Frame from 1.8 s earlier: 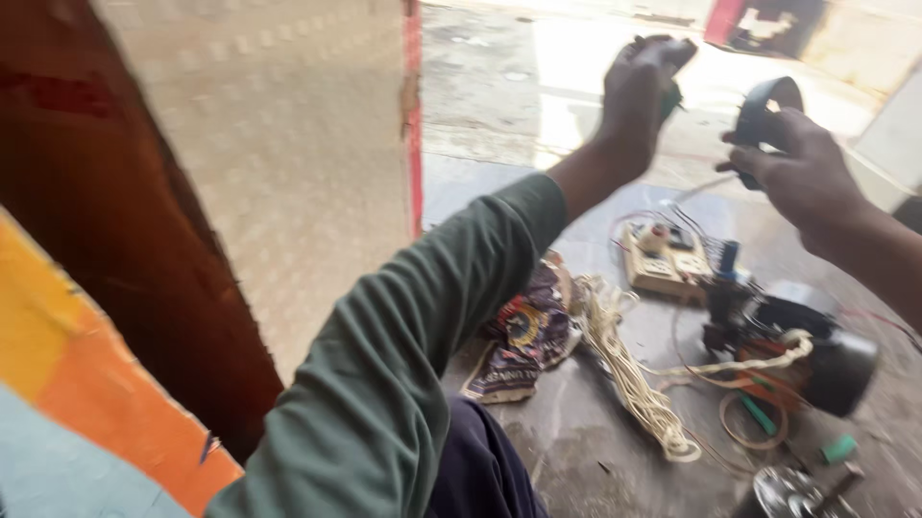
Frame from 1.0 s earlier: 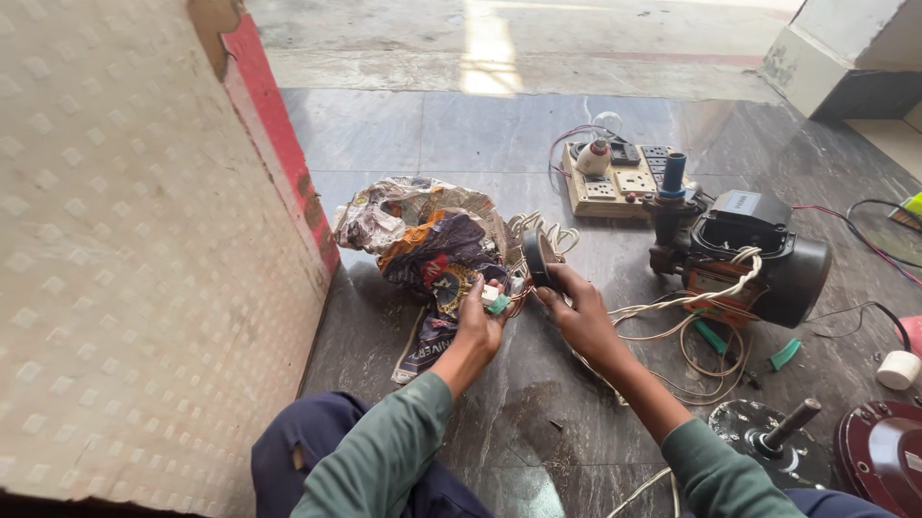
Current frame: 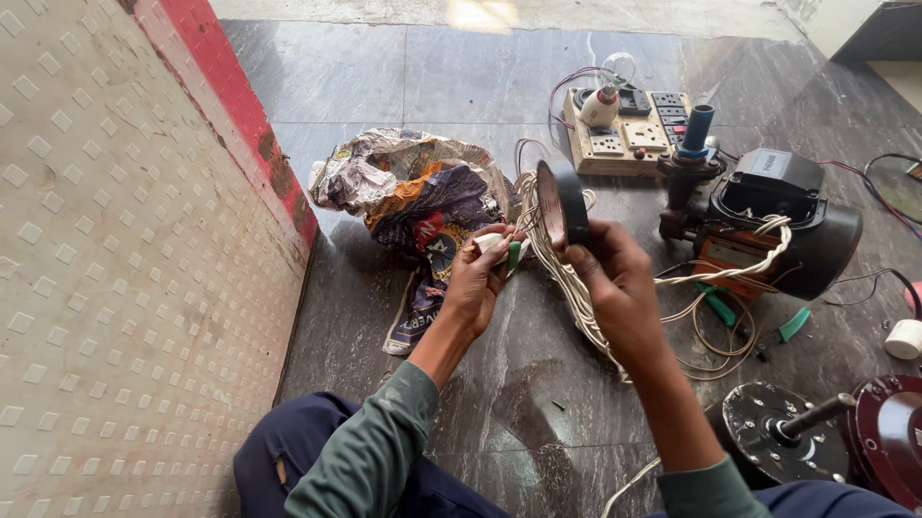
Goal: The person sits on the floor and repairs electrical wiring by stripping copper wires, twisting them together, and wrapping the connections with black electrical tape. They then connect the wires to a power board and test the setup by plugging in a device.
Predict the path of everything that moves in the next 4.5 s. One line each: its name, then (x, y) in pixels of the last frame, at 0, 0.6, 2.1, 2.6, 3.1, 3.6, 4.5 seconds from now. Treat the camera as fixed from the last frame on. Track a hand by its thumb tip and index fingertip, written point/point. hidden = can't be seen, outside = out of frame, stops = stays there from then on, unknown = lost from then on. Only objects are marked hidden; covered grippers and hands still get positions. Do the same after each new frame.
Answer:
black electrical tape roll: (562, 209) (528, 259) (547, 229) (537, 233) (522, 246) (526, 275) (521, 281)
white plug with green tape and thin wire: (497, 246) (488, 240) (531, 248) (523, 252) (515, 253) (479, 289) (472, 297)
left hand: (495, 244)/(498, 235) (481, 229)/(500, 226) (532, 259)/(533, 237) (523, 263)/(531, 233) (517, 262)/(514, 239) (484, 290)/(483, 270) (480, 293)/(466, 272)
right hand: (568, 252)/(564, 234) (530, 274)/(522, 266) (536, 269)/(536, 241) (529, 275)/(533, 244) (524, 279)/(525, 248) (511, 309)/(503, 285) (502, 308)/(504, 279)

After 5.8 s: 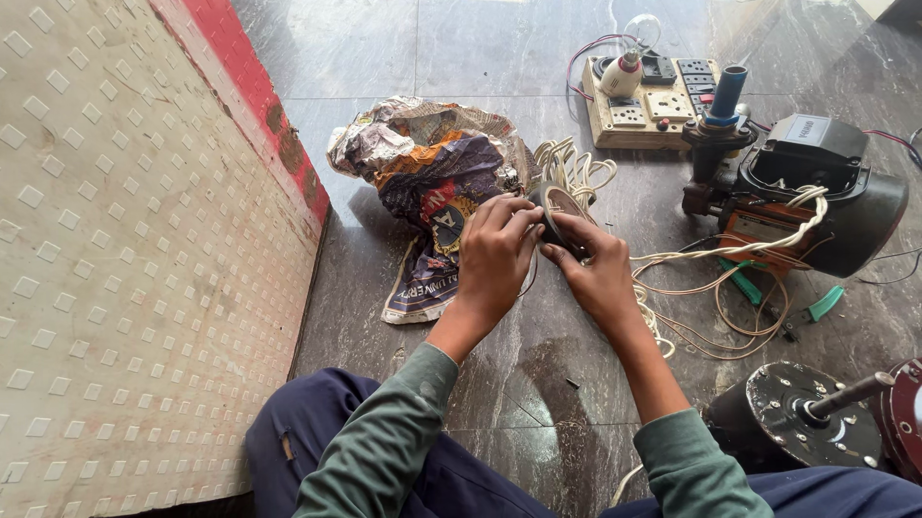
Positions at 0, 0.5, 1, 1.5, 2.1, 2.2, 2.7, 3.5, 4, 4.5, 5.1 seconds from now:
black electrical tape roll: (563, 220) (555, 225) (560, 225) (578, 215) (569, 223) (566, 225) (558, 243) (568, 220) (568, 219) (583, 236) (628, 248)
left hand: (540, 228)/(538, 211) (531, 232)/(527, 224) (525, 226)/(513, 224) (543, 222)/(535, 200) (528, 223)/(527, 218) (527, 224)/(526, 219) (514, 221)/(513, 223) (518, 205)/(526, 201) (524, 217)/(524, 214) (540, 230)/(546, 233) (452, 229)/(449, 232)
right hand: (544, 248)/(550, 215) (540, 254)/(542, 222) (537, 262)/(539, 224) (557, 249)/(562, 211) (544, 252)/(547, 216) (542, 252)/(544, 216) (532, 267)/(535, 231) (561, 252)/(559, 214) (558, 257)/(555, 217) (590, 282)/(577, 246) (633, 237)/(625, 226)

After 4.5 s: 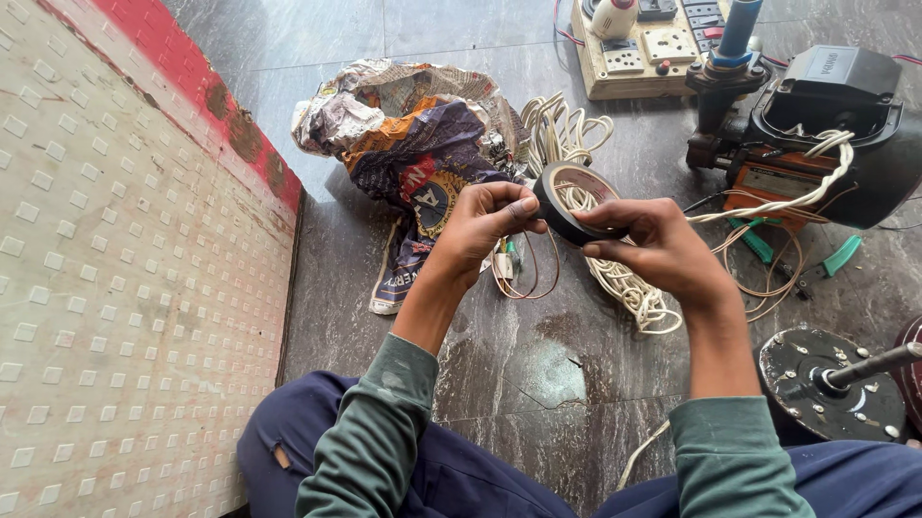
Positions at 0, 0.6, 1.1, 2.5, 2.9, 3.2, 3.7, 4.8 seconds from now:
black electrical tape roll: (579, 203) (628, 212) (598, 245) (575, 243) (569, 238) (564, 229) (560, 232) (548, 247)
white plug with green tape and thin wire: (504, 263) (504, 263) (514, 249) (534, 226) (533, 224) (530, 218) (520, 218) (498, 229)
left hand: (532, 200)/(538, 202) (439, 202)/(436, 205) (518, 243)/(490, 227) (508, 226)/(532, 210) (527, 214)/(532, 213) (533, 214)/(527, 196) (528, 212)/(525, 207) (517, 217)/(516, 211)
right hand: (588, 253)/(573, 215) (633, 199)/(625, 187) (603, 218)/(597, 216) (571, 227)/(575, 207) (551, 226)/(559, 195) (549, 229)/(558, 197) (542, 237)/(550, 200) (561, 260)/(569, 259)

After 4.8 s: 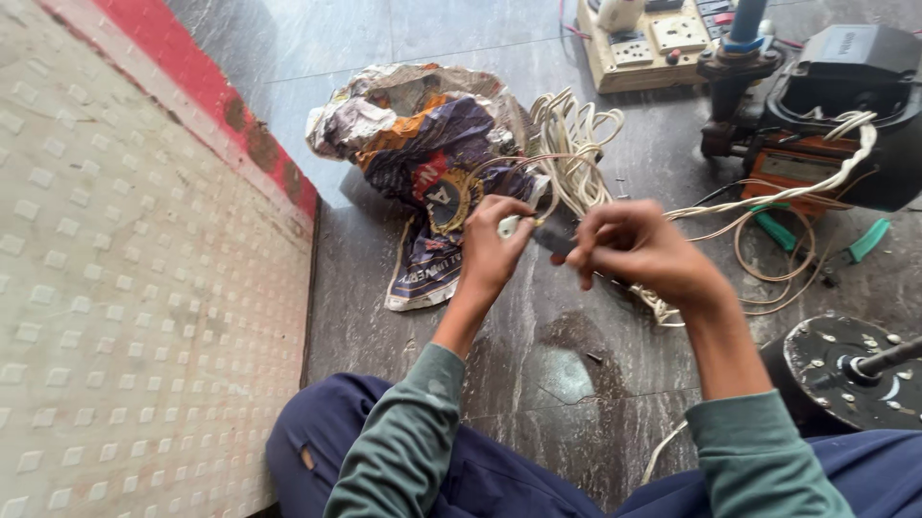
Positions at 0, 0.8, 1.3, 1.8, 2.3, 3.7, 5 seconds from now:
black electrical tape roll: (565, 242) (588, 201) (549, 186) (509, 199) (519, 256) (588, 188) (526, 248)
white plug with green tape and thin wire: (513, 226) (548, 253) (540, 241) (518, 233) (499, 226) (555, 237) (506, 225)
left hand: (532, 214)/(530, 208) (572, 267)/(521, 187) (550, 248)/(548, 203) (519, 233)/(520, 207) (500, 225)/(497, 210) (572, 254)/(563, 190) (506, 220)/(497, 217)
right hand: (578, 254)/(586, 253) (606, 156)/(601, 130) (625, 185)/(568, 154) (543, 213)/(565, 197) (514, 242)/(512, 264) (580, 171)/(558, 170) (519, 241)/(512, 248)

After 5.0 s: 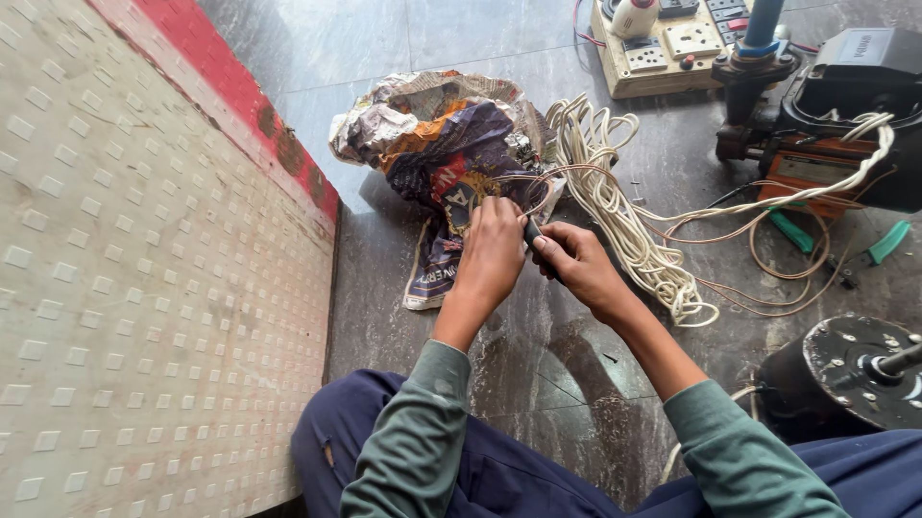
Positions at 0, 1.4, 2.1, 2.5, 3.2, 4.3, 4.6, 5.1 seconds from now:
black electrical tape roll: (542, 248) (567, 214) (549, 248) (548, 237) (531, 256) (535, 286) (531, 261) (528, 223)
white plug with green tape and thin wire: (521, 224) (531, 234) (524, 225) (526, 221) (512, 225) (527, 213) (530, 211) (503, 180)
green-handled wire stripper: (838, 252) (838, 252) (838, 252) (838, 252) (838, 252) (832, 249) (820, 256) (912, 216)
left hand: (522, 220)/(513, 217) (527, 208)/(522, 222) (550, 214)/(539, 204) (531, 214)/(520, 214) (526, 215)/(523, 213) (546, 252)/(541, 236) (535, 209)/(535, 206) (511, 174)/(511, 169)
right hand: (535, 241)/(528, 247) (581, 190)/(554, 222) (541, 228)/(539, 219) (533, 237)/(536, 249) (540, 242)/(536, 244) (767, 251)/(808, 232) (737, 234)/(769, 229) (801, 220)/(816, 192)

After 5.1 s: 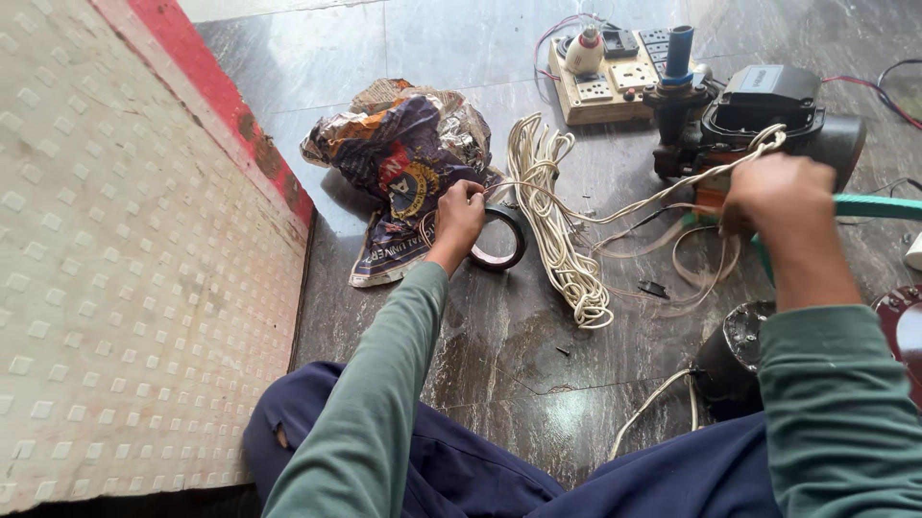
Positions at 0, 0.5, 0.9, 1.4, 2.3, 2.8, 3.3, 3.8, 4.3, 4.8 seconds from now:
black electrical tape roll: (496, 239) (499, 236) (495, 235) (503, 240) (508, 243) (492, 249) (502, 253) (505, 250) (504, 258) (506, 259)
white plug with green tape and thin wire: (473, 199) (473, 198) (470, 199) (470, 203) (482, 213) (476, 213) (482, 216) (485, 217) stops
green-handled wire stripper: (807, 216) (545, 269) (540, 252) (518, 201) (521, 227) (558, 208) (555, 223) (554, 225) (545, 241) (546, 236)
left hand: (479, 192)/(480, 189) (477, 195)/(480, 192) (477, 195)/(477, 191) (489, 193)/(482, 184) (495, 209)/(488, 197) (487, 221)/(487, 214) (495, 218)/(499, 215) (498, 216)/(505, 213) stops
right hand: (735, 232)/(747, 208) (538, 269)/(531, 226) (543, 259)/(527, 208) (545, 209)/(528, 172) (504, 260)/(489, 211) (573, 235)/(559, 197) (569, 254)/(546, 211) (567, 248)/(550, 211) (567, 242)/(550, 232) (560, 257)/(548, 223)

